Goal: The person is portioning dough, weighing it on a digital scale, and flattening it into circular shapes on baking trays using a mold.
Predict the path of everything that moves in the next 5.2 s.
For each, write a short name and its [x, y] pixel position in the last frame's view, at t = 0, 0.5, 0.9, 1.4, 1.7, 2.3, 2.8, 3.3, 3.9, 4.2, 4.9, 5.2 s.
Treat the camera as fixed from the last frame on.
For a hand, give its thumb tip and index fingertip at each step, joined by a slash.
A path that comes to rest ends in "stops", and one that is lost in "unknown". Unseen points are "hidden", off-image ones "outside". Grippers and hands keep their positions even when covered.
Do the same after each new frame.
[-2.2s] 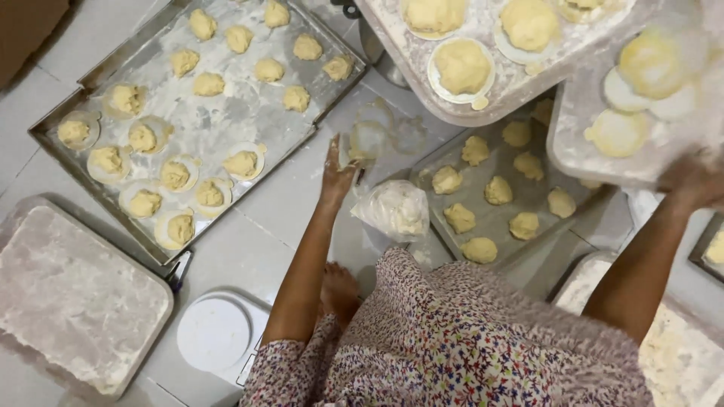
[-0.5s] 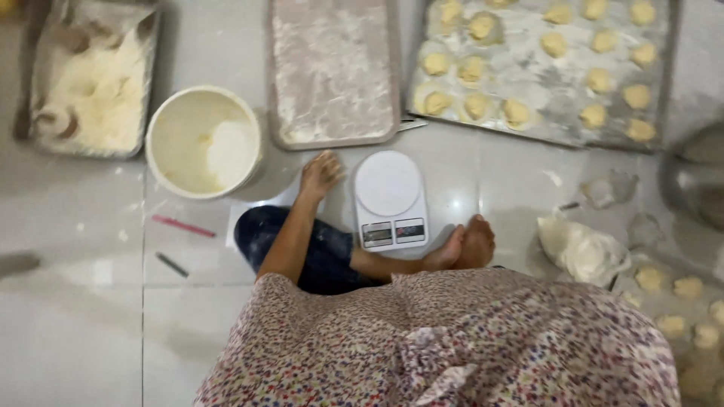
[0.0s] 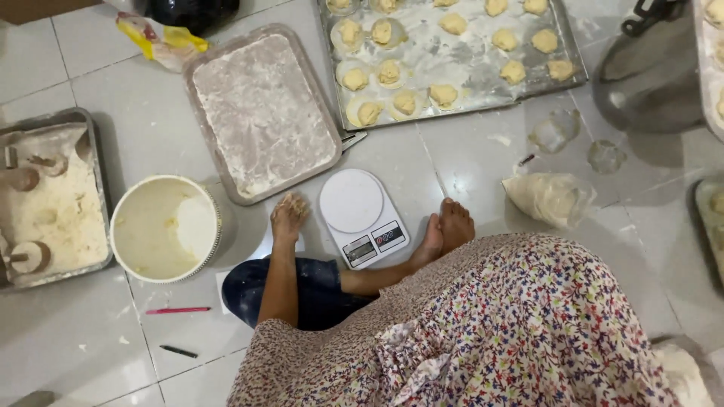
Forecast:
floury pink plastic tray: hidden [496, 62] [276, 110] [242, 121] stops
round gold-edged cake board: outside outside outside outside [254, 174] [260, 153] [407, 38] [403, 43] [408, 29] [403, 54] [422, 58] [416, 56]
yellow dough ball: [452, 24] [452, 24] [452, 24] [452, 24] [452, 24] [452, 24] [452, 24] [423, 31] [417, 36] [409, 41] [425, 55] [419, 41]
left hand: [288, 196]/[290, 194] [274, 193]/[275, 192] [245, 225]/[244, 217] [227, 179]/[215, 165] [262, 182]/[259, 155] [245, 155]/[248, 143] [387, 45]/[385, 44] [389, 54]/[387, 57] [396, 52]/[386, 55] [387, 75]/[387, 78] [400, 79]/[404, 72] [396, 76]/[399, 70]

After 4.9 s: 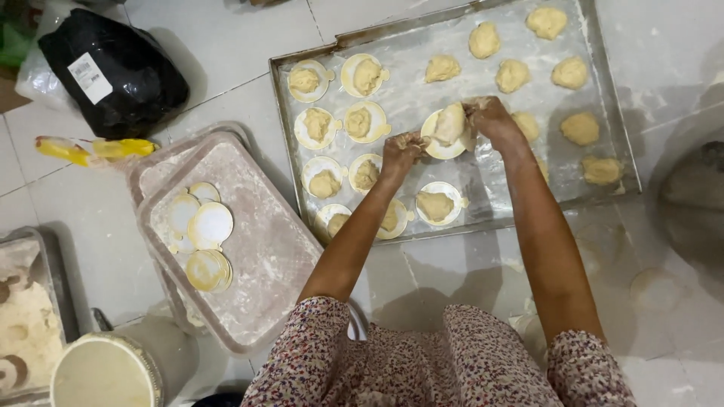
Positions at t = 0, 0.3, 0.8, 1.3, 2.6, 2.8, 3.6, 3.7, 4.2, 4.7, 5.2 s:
round gold-edged cake board: [443, 135] [437, 130] [422, 120] [419, 121] [430, 142] [423, 122] stops
round gold-edged cake board: [210, 225] [210, 225] [210, 225] [210, 225] [210, 225] [210, 225] [210, 225] [210, 225] [212, 189] [390, 61] [419, 42]
yellow dough ball: [449, 123] [440, 118] [424, 116] [419, 117] [431, 145] [426, 124] stops
yellow dough ball: [442, 68] [442, 68] [442, 68] [442, 68] [442, 68] [442, 68] [442, 68] [442, 68] [442, 68] [442, 68] [451, 33]
left hand: [420, 149]/[425, 138] [416, 144]/[419, 134] [401, 145]/[403, 133] [398, 140]/[400, 130] [398, 112]/[400, 93] [359, 144]/[351, 120] [247, 180]/[219, 159] [247, 177]/[218, 156] [205, 181]/[199, 172] [371, 66]/[363, 55] [396, 54]/[396, 52]
right hand: [464, 113]/[468, 98] [463, 119]/[454, 105] [434, 116]/[449, 114] [446, 119]/[460, 122] [454, 149]/[451, 148] [460, 156]/[458, 150] [502, 148]/[531, 121] [508, 154]/[520, 128] [515, 145]/[539, 103] [459, 58]/[471, 39] [462, 60]/[469, 32]

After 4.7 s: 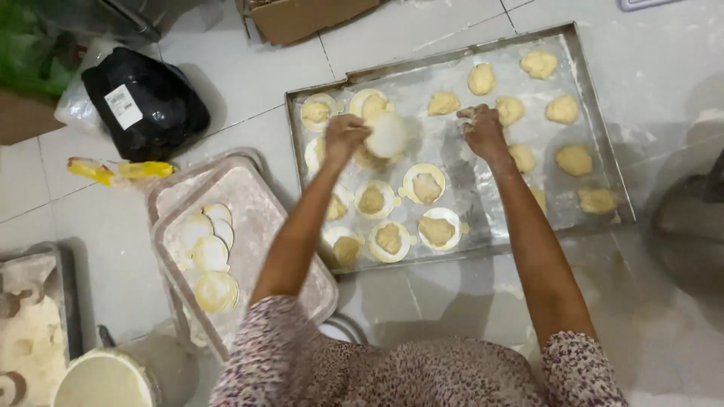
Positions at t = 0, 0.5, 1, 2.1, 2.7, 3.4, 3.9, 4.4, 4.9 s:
round gold-edged cake board: [386, 135] [414, 114] [409, 119] [408, 123] [413, 127] [415, 130] [426, 174] [366, 212] [365, 240]
yellow dough ball: [442, 103] [445, 104] [432, 110] [418, 118] [428, 119] [422, 123] [430, 169] [363, 211] [367, 239]
left hand: [371, 132]/[363, 122] [394, 121]/[395, 119] [399, 133]/[398, 132] [404, 139]/[404, 136] [404, 140]/[403, 138] [406, 143]/[403, 141] [412, 177]/[410, 174] [355, 216]/[355, 206] [360, 246]/[356, 238]
right hand: [453, 127]/[464, 112] [456, 127]/[463, 103] [426, 139]/[428, 128] [436, 143]/[424, 118] [445, 115]/[442, 108] [441, 133]/[433, 119] [458, 164]/[441, 153] [421, 223]/[395, 199] [392, 224]/[375, 197]

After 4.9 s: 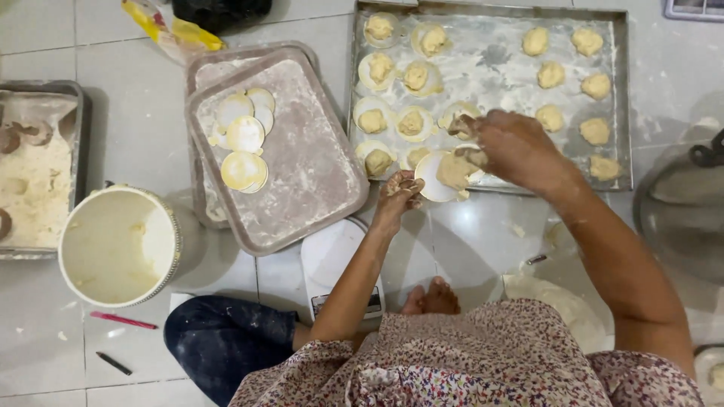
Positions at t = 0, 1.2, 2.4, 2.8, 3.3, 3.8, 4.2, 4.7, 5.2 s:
round gold-edged cake board: [440, 176] [444, 177] [484, 97] [486, 92] stops
round gold-edged cake board: [244, 135] [244, 135] [244, 135] [244, 144] [265, 120] [500, 143] [547, 161] stops
yellow dough ball: [455, 171] [455, 166] [478, 102] [481, 95] stops
yellow dough ball: [578, 169] [578, 169] [578, 169] [578, 169] [578, 169] [578, 169] [578, 169] [578, 166] [596, 142]
left hand: [421, 185]/[417, 178] [426, 183]/[423, 180] [252, 158]/[244, 146] [249, 158]/[225, 147] [233, 120]/[220, 113] [475, 143]/[455, 128] [526, 160]/[525, 155] [523, 161]/[521, 157] [518, 157]/[521, 158]
right hand: [480, 163]/[468, 133] [461, 164]/[451, 162] [497, 118]/[506, 122] [522, 119]/[525, 118] [566, 182]/[567, 169] [592, 180]/[606, 162] [563, 199]/[592, 182] [549, 189]/[570, 176] [539, 176]/[541, 174]

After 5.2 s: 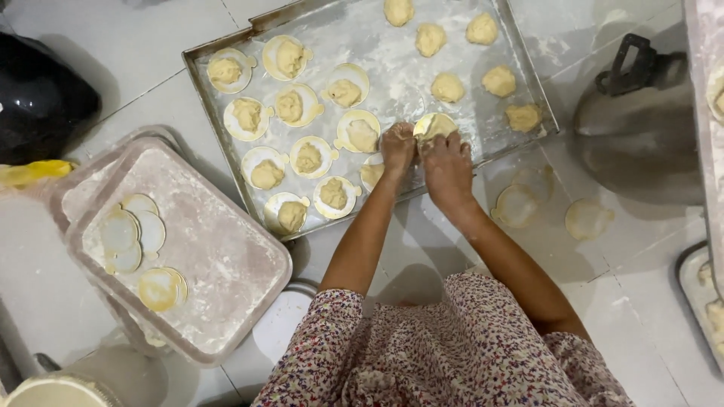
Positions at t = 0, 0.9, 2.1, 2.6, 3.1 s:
round gold-edged cake board: [434, 132] [392, 145] [371, 166] [360, 161] [355, 134]
yellow dough ball: [439, 129] [396, 145] [371, 167] [368, 151] [363, 128]
left hand: [409, 133]/[414, 131] [376, 145]/[373, 136] [360, 168]/[356, 156] [349, 165]/[345, 156] [344, 163]/[336, 143]
right hand: [428, 155]/[430, 150] [417, 122]/[420, 120] [412, 149]/[392, 124] [417, 128]/[422, 121] [402, 123]/[397, 121]

